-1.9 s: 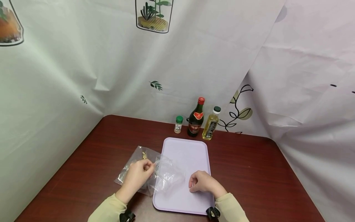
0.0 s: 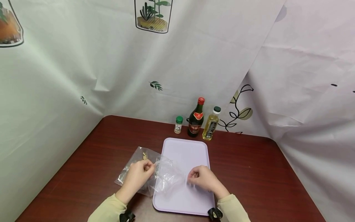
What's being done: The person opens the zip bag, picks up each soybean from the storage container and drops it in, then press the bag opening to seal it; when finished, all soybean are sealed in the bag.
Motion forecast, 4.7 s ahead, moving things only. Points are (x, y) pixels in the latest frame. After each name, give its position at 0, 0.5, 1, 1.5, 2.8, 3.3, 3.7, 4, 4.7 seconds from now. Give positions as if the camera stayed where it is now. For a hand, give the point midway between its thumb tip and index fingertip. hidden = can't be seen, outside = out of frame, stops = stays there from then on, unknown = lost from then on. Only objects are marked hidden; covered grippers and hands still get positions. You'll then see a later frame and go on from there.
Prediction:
soybean: (188, 180) (184, 174) hidden hidden hidden hidden hidden hidden hidden
soybean: hidden hidden hidden hidden hidden (206, 191) (199, 184) (193, 181) (182, 177)
right hand: (187, 182) (182, 177) (186, 175) (192, 182) (210, 195) (207, 194) (199, 186) (193, 183) (181, 180)

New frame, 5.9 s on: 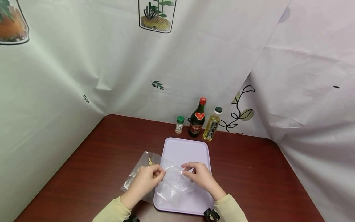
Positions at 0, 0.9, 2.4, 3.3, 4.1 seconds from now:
clear plastic zip bag: (158, 179) (159, 175) (173, 167) (170, 166) (168, 168)
left hand: (161, 177) (173, 203) (148, 169) (139, 162) (139, 162)
right hand: (179, 172) (182, 171) (197, 164) (193, 166) (195, 167)

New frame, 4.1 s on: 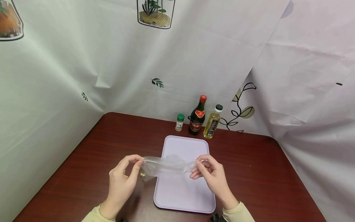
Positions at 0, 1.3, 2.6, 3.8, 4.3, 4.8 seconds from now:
clear plastic zip bag: (168, 167) (166, 169) (157, 173) (154, 175) stops
left hand: (138, 161) (134, 161) (178, 172) (178, 180) stops
right hand: (195, 166) (195, 169) (185, 178) (183, 181) (182, 182) (181, 185)

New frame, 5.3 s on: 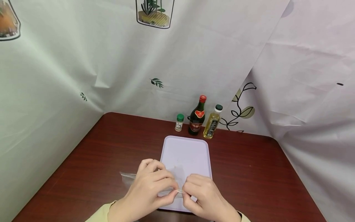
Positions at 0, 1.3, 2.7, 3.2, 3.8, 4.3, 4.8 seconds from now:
clear plastic zip bag: (154, 185) (167, 199) (177, 194) (178, 192) (177, 191) (178, 191) (185, 195)
left hand: (174, 192) (155, 191) (137, 182) (136, 179) (144, 185) (153, 187) (162, 193)
right hand: (185, 196) (205, 200) (219, 191) (222, 188) (199, 181) (182, 185) (169, 193)

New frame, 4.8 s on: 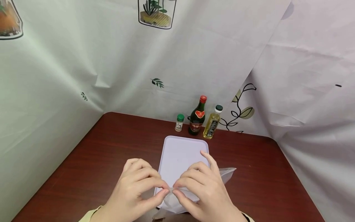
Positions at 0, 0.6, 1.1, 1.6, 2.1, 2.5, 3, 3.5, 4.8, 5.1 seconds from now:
clear plastic zip bag: (187, 194) (190, 193) (191, 193) (192, 193) (191, 195) (192, 195) (189, 193) (188, 194) (180, 194) (180, 192)
left hand: (164, 192) (169, 191) (169, 190) (171, 191) (169, 191) (170, 190) (163, 187) (171, 184) (152, 181) (150, 177)
right hand: (171, 191) (174, 191) (174, 190) (177, 189) (176, 192) (177, 191) (182, 189) (186, 187) (197, 187) (201, 186)

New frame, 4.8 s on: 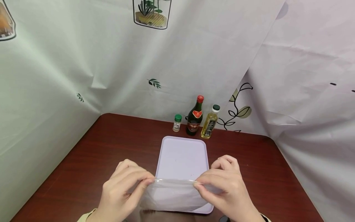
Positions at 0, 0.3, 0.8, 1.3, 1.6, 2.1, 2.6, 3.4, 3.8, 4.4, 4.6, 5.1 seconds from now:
clear plastic zip bag: (176, 195) (177, 194) (176, 191) (174, 189) (175, 188) (177, 189) (177, 190) (185, 194) (187, 187) (183, 186) (178, 189) (162, 184)
left hand: (149, 184) (146, 179) (142, 174) (140, 172) unknown
right hand: (194, 188) (198, 187) (204, 184) (211, 184) (215, 183) (218, 178) (197, 166) (174, 179) (183, 170) (185, 167) (176, 170) (192, 163)

